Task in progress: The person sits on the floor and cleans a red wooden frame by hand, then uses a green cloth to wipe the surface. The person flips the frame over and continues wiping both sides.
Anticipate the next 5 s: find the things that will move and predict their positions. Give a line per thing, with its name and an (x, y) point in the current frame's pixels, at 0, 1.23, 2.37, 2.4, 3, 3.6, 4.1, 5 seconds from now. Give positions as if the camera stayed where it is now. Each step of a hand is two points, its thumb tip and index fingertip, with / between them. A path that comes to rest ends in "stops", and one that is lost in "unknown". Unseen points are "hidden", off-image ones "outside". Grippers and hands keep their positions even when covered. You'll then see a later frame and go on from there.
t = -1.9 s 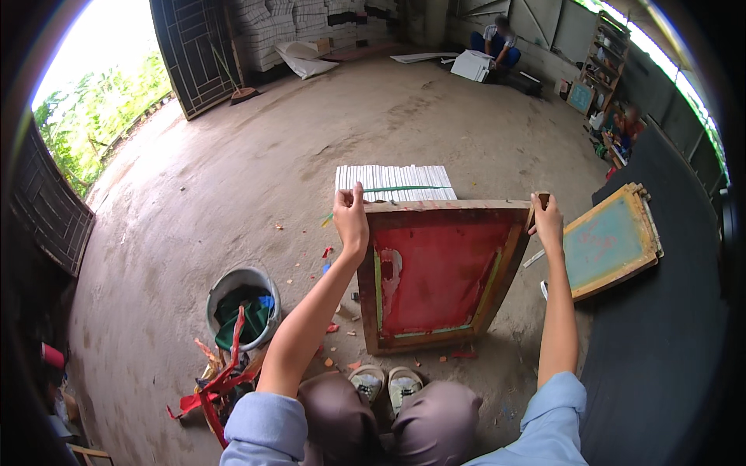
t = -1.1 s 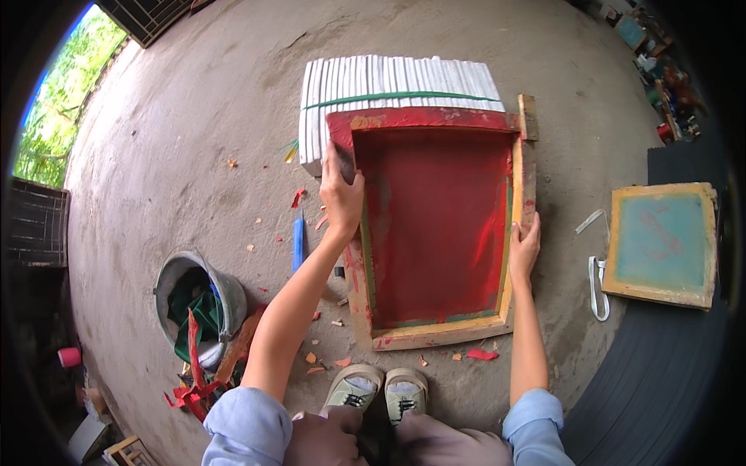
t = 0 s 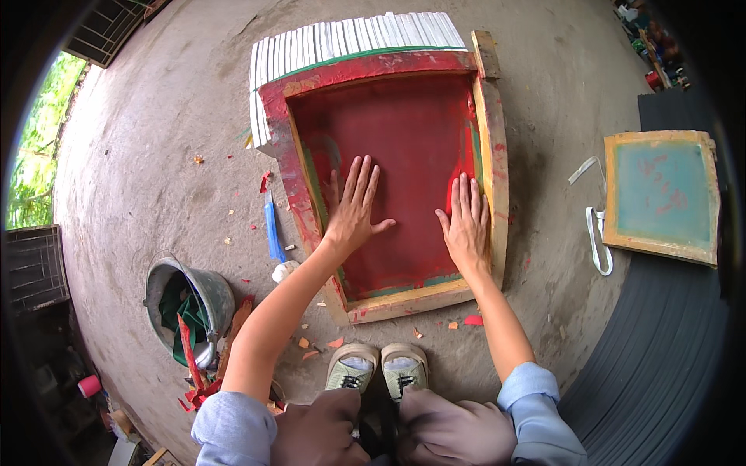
large green cloth: (186, 317) (186, 317) (186, 317) (186, 317) (186, 317) (186, 317) (192, 321) (192, 353)
left hand: (394, 224)/(374, 166) (460, 179)/(464, 168) (445, 225)/(451, 218) (441, 230)/(447, 224) (241, 317)/(231, 313) (208, 350)/(204, 347) (205, 333)/(198, 331) (186, 327)/(183, 313)
right hand: (440, 210)/(458, 179) (477, 212)/(501, 189) (486, 214)/(501, 196) (488, 215)/(501, 197) (338, 275)/(331, 258) (254, 306)/(258, 292) (222, 297)/(220, 287) (212, 280)/(214, 267)

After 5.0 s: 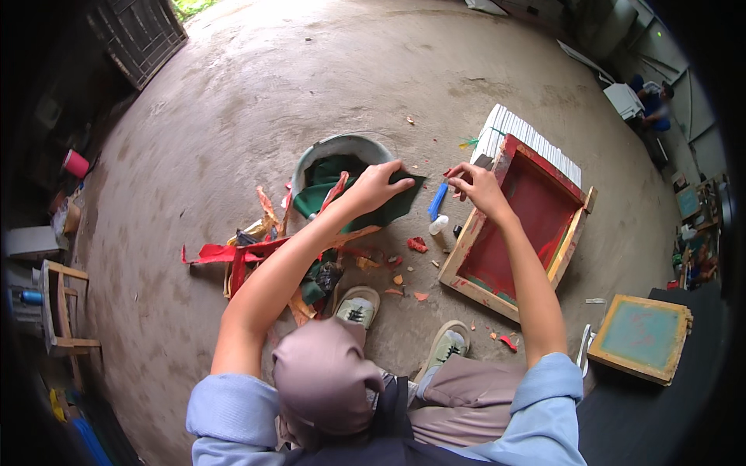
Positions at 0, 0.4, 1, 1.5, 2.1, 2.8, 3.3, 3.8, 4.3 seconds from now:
large green cloth: (387, 200) (397, 197) (424, 197) (507, 220) (471, 264) (444, 230) (442, 239) (441, 242) (438, 251)
blue utility knife: (438, 199) (435, 206) (472, 180) (575, 196) (531, 232) (507, 254) (492, 248) (484, 246) (475, 244)
left hand: (415, 183)/(403, 176) (404, 189)/(398, 185) (428, 181)/(428, 182) (513, 192)/(510, 167) (483, 246)/(497, 249) (466, 215)/(482, 198) (466, 224)/(481, 210) (461, 226)/(485, 213) (452, 221)/(472, 207)
right hand: (450, 181)/(451, 178) (429, 208)/(442, 200) (465, 171)/(463, 168) (549, 190)/(553, 184) (509, 239)/(518, 236) (498, 262)/(514, 257) (487, 261)/(501, 248) (482, 254)/(494, 254) (477, 255)/(482, 260)

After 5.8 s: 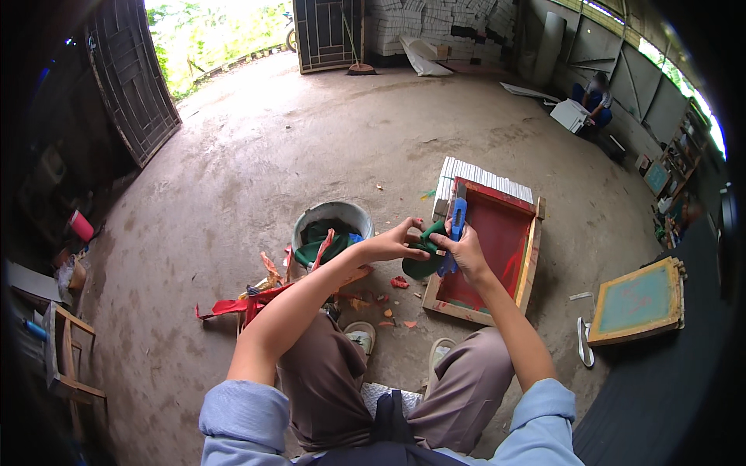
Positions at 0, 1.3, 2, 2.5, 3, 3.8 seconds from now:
large green cloth: (424, 254) (397, 251) (339, 228) (335, 244) stops
small green cloth piece: hidden hidden hidden (403, 256) (448, 261) (451, 273)
blue utility knife: (456, 227) (419, 242) (416, 279) (395, 300) stops
left hand: (427, 254)/(426, 231) (401, 237)/(421, 222) (360, 229)/(357, 221) (409, 263)/(402, 256) (430, 264)/(425, 246) (415, 273)/(409, 262)
right hand: (432, 235)/(448, 230) (424, 248)/(431, 253) (407, 276)/(413, 276) (415, 260)/(404, 265) (447, 259)/(449, 255) (454, 271)/(449, 267)

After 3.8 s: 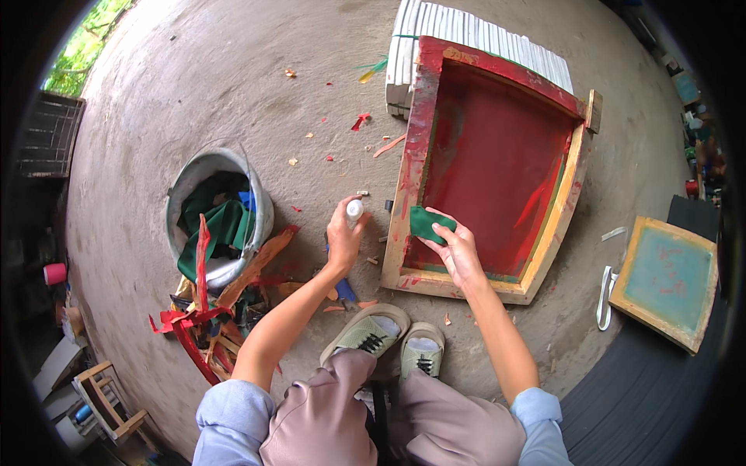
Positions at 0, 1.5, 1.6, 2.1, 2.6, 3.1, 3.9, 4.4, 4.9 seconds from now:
small green cloth piece: (430, 224) (468, 203) (469, 203) (447, 213) (451, 193) (529, 146) (543, 166) (541, 167) (447, 206)
small white bottle: (354, 211) (366, 202) (366, 204) stops
left hand: (371, 216)/(359, 199) (384, 201)/(375, 187) (380, 202)/(372, 189) (416, 165)/(386, 130) (413, 170)/(391, 125) (412, 178)/(389, 135) stops
right hand: (435, 223)/(427, 209) (474, 204)/(468, 194) (478, 201)/(471, 191) (442, 245)/(442, 214) (442, 227)/(447, 194) (496, 163)/(515, 140) (501, 191)/(520, 168) (513, 181)/(541, 165) (449, 229)/(449, 203)

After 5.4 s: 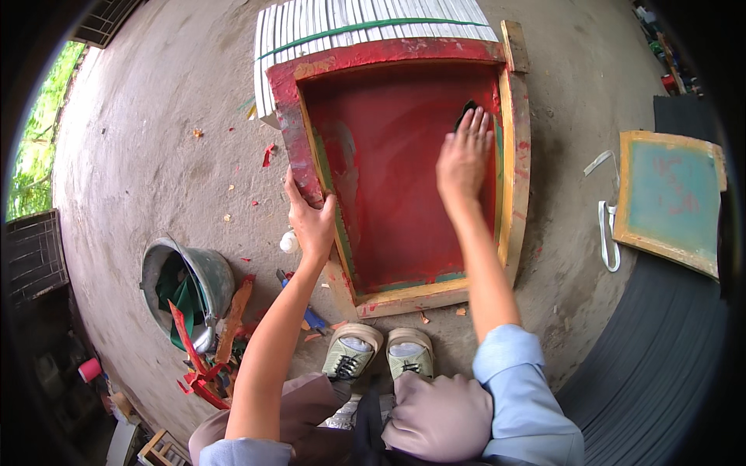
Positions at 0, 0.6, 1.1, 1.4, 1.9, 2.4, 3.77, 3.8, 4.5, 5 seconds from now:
small green cloth piece: (469, 115) (408, 117) (476, 108) (411, 181) (477, 122) (449, 100) (462, 104) (461, 103) (429, 125) (368, 151)
right hand: (445, 134)/(467, 109) (405, 148)/(400, 118) (462, 135)/(474, 105) (420, 207)/(412, 178) (461, 143)/(474, 115) (424, 123)/(448, 92) (452, 128)/(462, 104) (455, 126)/(464, 106) (401, 155)/(419, 122) (379, 175)/(369, 147)

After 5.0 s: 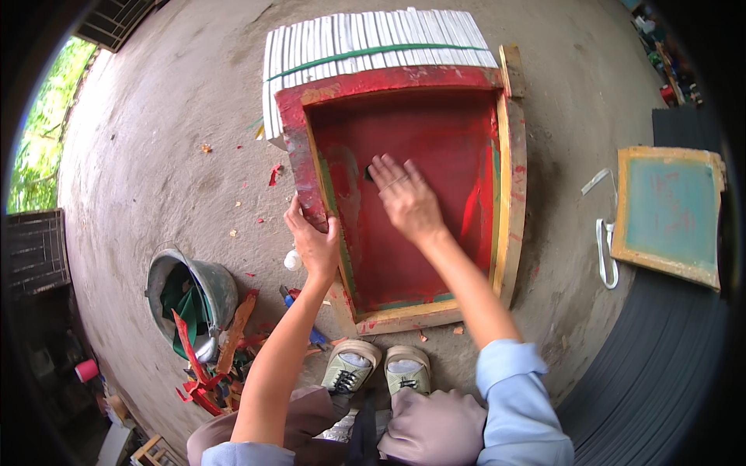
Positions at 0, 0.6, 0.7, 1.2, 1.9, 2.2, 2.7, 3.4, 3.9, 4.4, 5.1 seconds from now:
small green cloth piece: (373, 172) (474, 130) (405, 191) (381, 223) (443, 158) (363, 170) (443, 125) (368, 179) (387, 235) (485, 251) (399, 268)
left hand: (329, 216)/(295, 193) (331, 216)/(298, 194) (327, 217)/(294, 195) (325, 216)/(292, 195) (329, 219)/(295, 194) (333, 217)/(296, 191) (331, 220)/(294, 194) (332, 218)/(295, 193) (346, 221)/(303, 191) (357, 269)/(351, 228) (312, 274)/(288, 242)
right hand: (383, 195)/(375, 168) (446, 157)/(458, 131) (400, 219)/(404, 190) (386, 250)/(382, 223) (436, 186)/(436, 155) (371, 201)/(365, 172) (433, 153)/(435, 122) (371, 208)/(368, 179) (398, 257)/(389, 234) (502, 253)/(489, 236) (391, 271)/(386, 264)

